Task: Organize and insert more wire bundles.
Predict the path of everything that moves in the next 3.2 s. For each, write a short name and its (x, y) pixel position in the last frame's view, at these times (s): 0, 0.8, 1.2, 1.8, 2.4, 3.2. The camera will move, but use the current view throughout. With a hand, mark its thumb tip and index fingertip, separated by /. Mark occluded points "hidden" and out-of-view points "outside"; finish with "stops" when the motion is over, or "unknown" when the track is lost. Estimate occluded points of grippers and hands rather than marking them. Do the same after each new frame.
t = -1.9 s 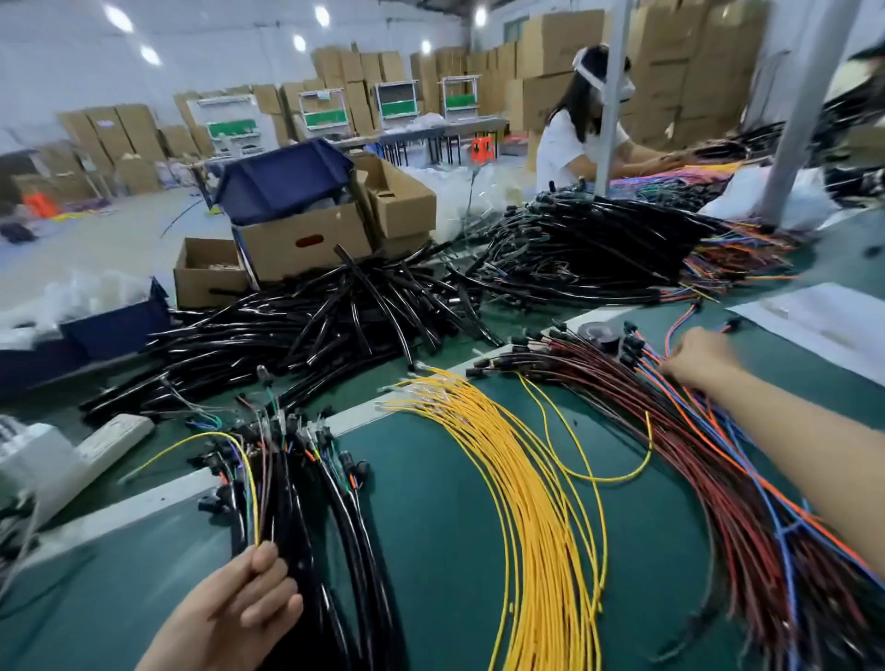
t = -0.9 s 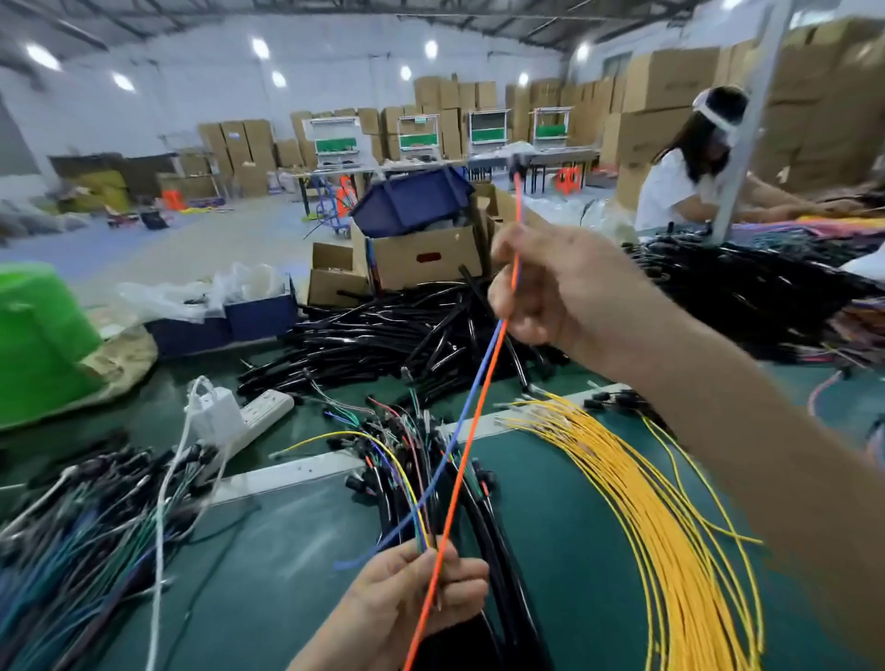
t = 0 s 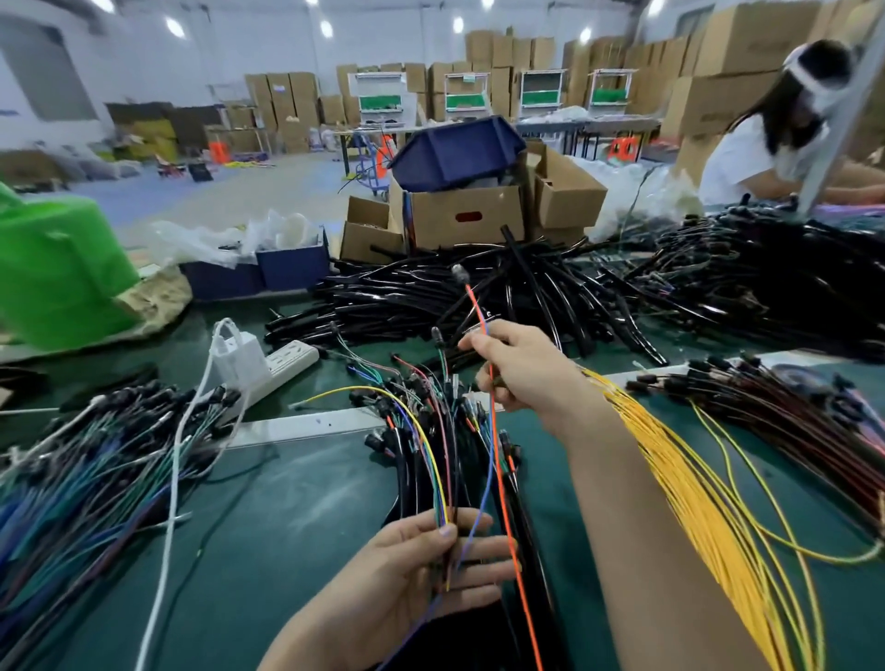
multicolored wire bundle: (440, 495) (438, 485) (384, 378) (371, 134) (441, 517) (500, 506)
orange and blue wire pair: (494, 422) (458, 415) (390, 375) (358, 165) (443, 527) (501, 513)
left hand: (471, 543)/(499, 546) (462, 529)/(462, 531) (397, 413)/(370, 431) (281, 208)/(327, 187) (423, 496)/(445, 474) (481, 498)/(497, 464)
right hand: (477, 336)/(458, 347) (436, 352)/(450, 343) (330, 406)/(354, 404) outside (459, 532)/(435, 506) (509, 526)/(489, 493)

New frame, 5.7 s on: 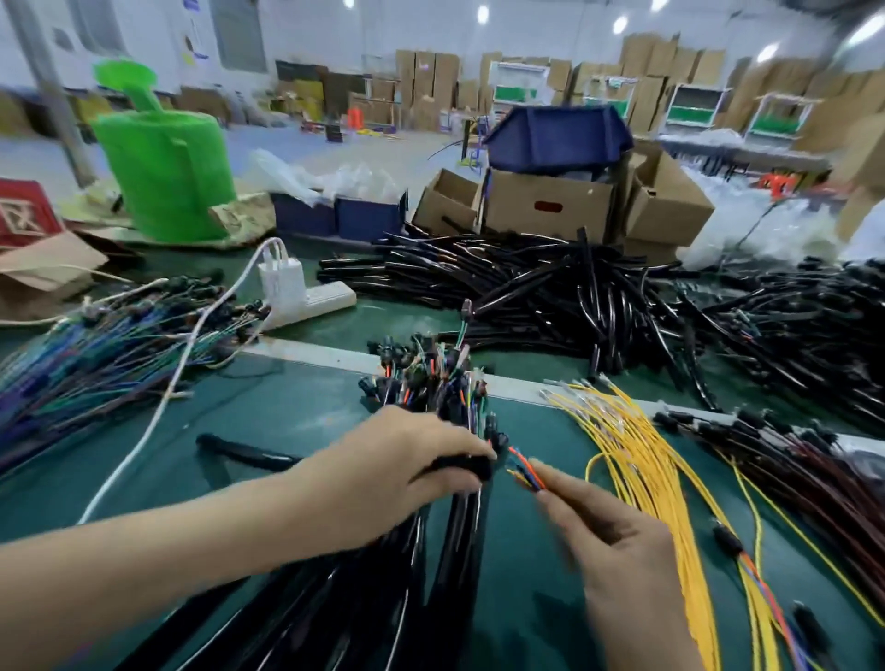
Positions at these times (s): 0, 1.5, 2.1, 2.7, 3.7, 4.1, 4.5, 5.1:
multicolored wire bundle: (528, 475) (488, 521) (500, 514) (519, 543) (496, 552) (516, 526) (419, 472) (404, 483)
orange and blue wire pair: (754, 574) (751, 633) (754, 650) (752, 639) (728, 622) (779, 659) (622, 597) hidden
black plastic sleeve: (297, 465) (296, 502) (293, 504) (291, 498) (305, 494) (254, 472) (110, 453) (100, 481)
left hand: (488, 469)/(505, 439) (487, 519)/(483, 509) (485, 524)/(501, 489) (495, 541)/(507, 502) (500, 549)/(492, 542) (497, 520)/(495, 508) (392, 467)/(382, 451) (372, 484)/(376, 488)
right hand: (527, 499)/(521, 474) (486, 532)/(479, 528) (504, 521)/(504, 524) (485, 537)/(490, 546) (504, 550)/(492, 514) (525, 472)/(533, 470) (414, 433)/(443, 460) (329, 536)/(362, 421)

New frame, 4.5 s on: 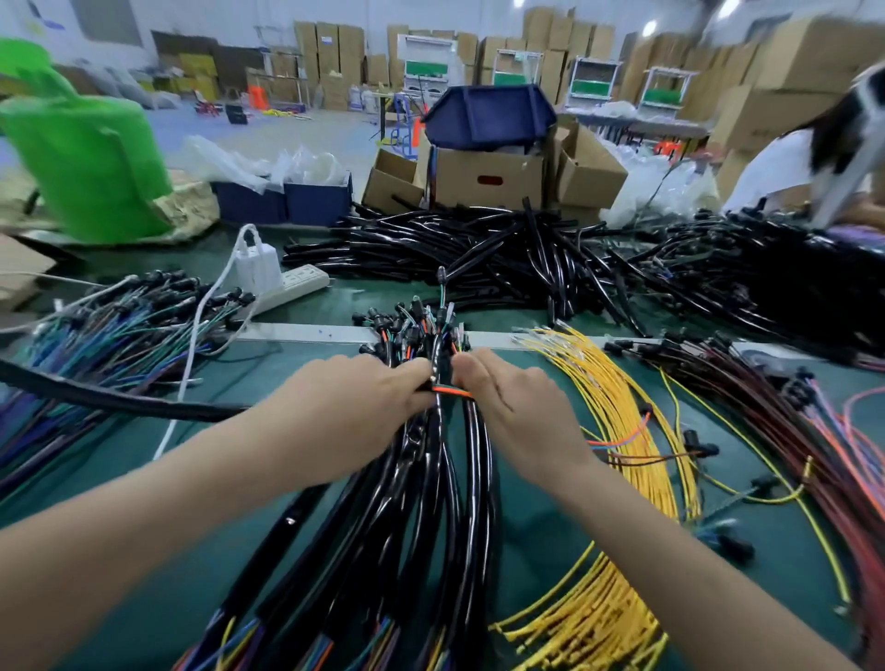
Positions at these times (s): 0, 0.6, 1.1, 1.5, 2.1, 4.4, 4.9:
multicolored wire bundle: (454, 392) (442, 402) (442, 410) (442, 407) (456, 412) hidden hidden
black plastic sleeve: (194, 411) (191, 437) (217, 459) (367, 422) (115, 525) (423, 519) (423, 519)
left hand: (432, 391)/(417, 383) (418, 407)/(417, 412) (425, 429)/(419, 443) (399, 421)/(373, 447) (445, 427)/(427, 442) (160, 428)/(172, 401) (85, 408)/(83, 409)
right hand: (453, 356)/(464, 385) (392, 450)/(396, 363) (392, 417)/(458, 404) (447, 424)/(460, 417) (435, 413)/(454, 422) (404, 424)/(403, 376) (402, 429)/(399, 385)

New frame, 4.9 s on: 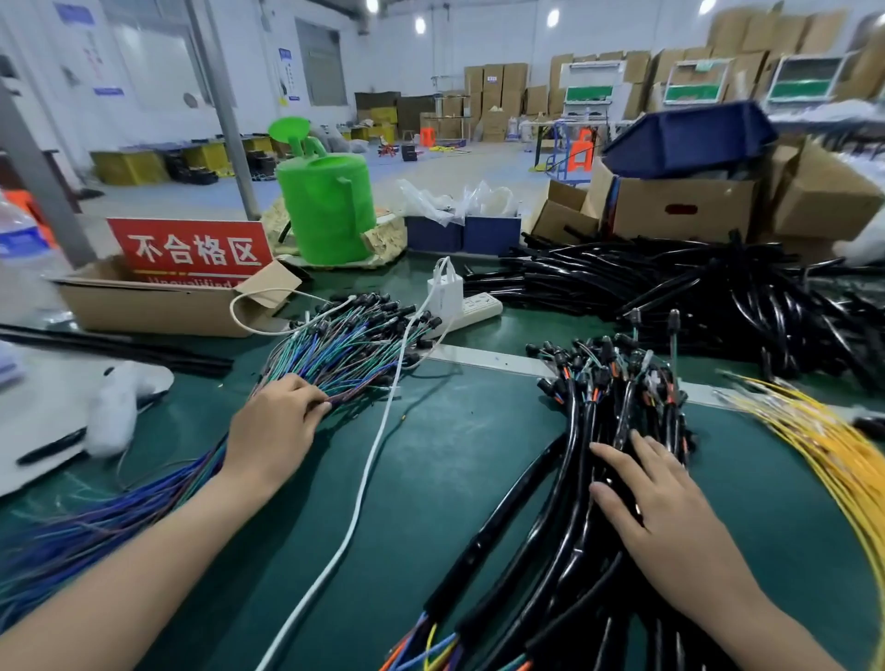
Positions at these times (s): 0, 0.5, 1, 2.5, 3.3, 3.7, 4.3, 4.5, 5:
blue and green wire bundle: hidden (319, 383) (330, 374) (620, 486) (663, 449) (660, 440) (649, 449) (649, 450) (659, 452)
single yellow wire: hidden hidden hidden hidden hidden (880, 534) (842, 399) (756, 413) (710, 434)
left hand: (323, 403)/(321, 404) (367, 397)/(349, 395) (384, 384)/(351, 386) (597, 507)/(616, 519) (639, 481)/(664, 516) (631, 479)/(657, 511) (631, 479)/(660, 505) (632, 481)/(662, 505) (637, 486)/(662, 517)
right hand: (593, 480)/(588, 430) (593, 482)/(586, 435) (594, 481)/(586, 435) (643, 455)/(614, 473) (810, 464)/(826, 469) (841, 453)/(838, 461) outside outside (850, 297)/(824, 295)

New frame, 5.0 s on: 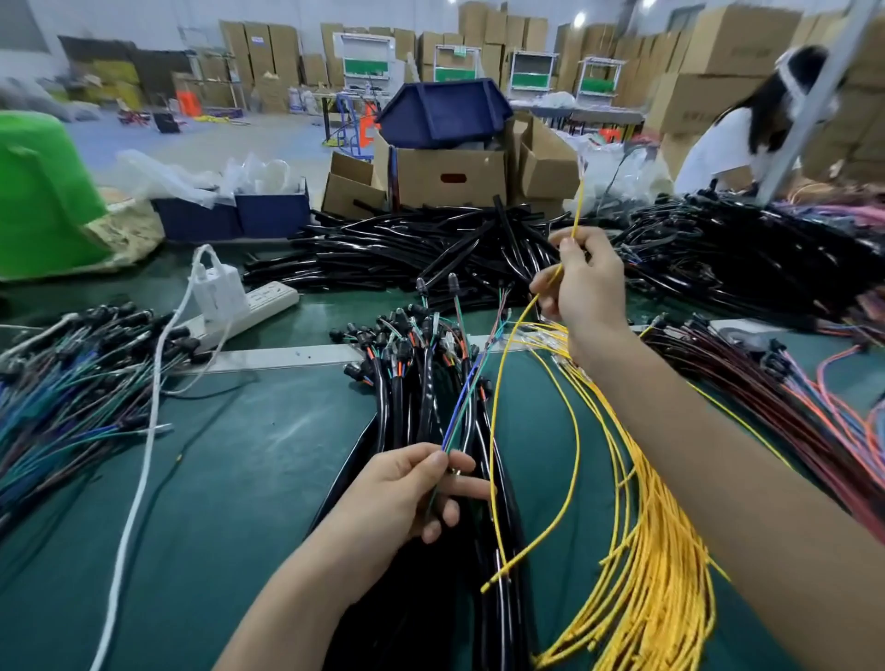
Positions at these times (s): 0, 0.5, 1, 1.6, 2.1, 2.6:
single yellow wire: (498, 380) (491, 362) (488, 364) (522, 358) stops
left hand: (445, 451)/(470, 472) (443, 453)/(472, 473) (427, 442)/(444, 467) (433, 452)/(448, 476) stops
right hand: (568, 243)/(552, 244) (589, 289)/(575, 283) (471, 390)/(462, 402) (678, 365)/(690, 380) (612, 383)/(606, 373) (684, 362)/(685, 359)

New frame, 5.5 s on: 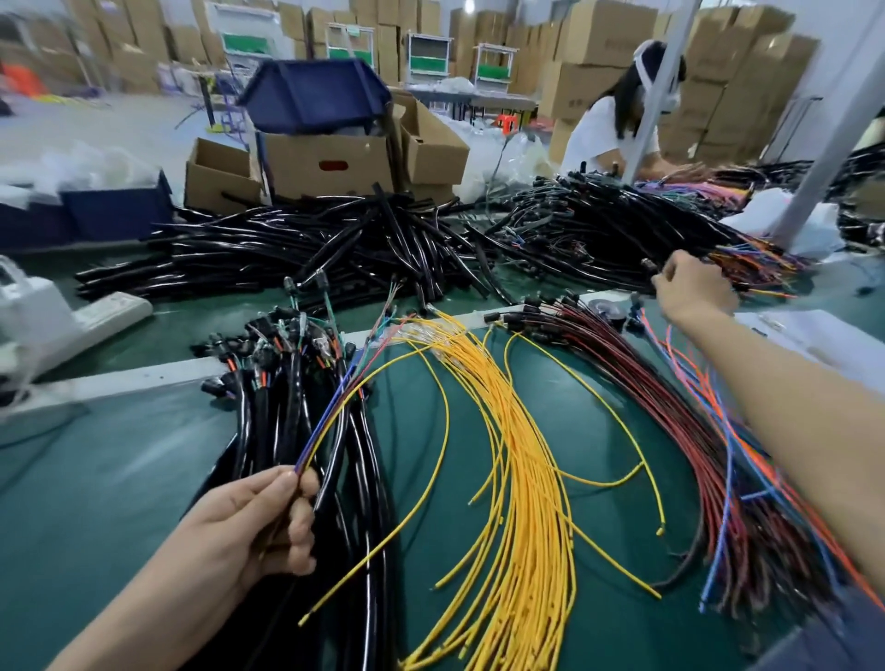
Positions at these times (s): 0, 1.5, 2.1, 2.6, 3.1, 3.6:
blue and green wire bundle: (321, 426) (298, 413) (290, 414) (295, 413) (298, 413) (303, 412)
single yellow wire: (394, 360) (365, 360) (360, 360) (362, 360) (357, 363) (419, 474)
dark red wire: (346, 394) (318, 372) (308, 377) (310, 385) (310, 382) (316, 380)
orange and blue wire pair: (719, 374) hidden hidden (334, 326) (346, 359) (325, 364)
left hand: (298, 484)/(320, 500) (286, 461)/(306, 484) (277, 460)/(301, 477) (286, 460)/(305, 481) (287, 463)/(310, 482) (290, 463)/(312, 485)

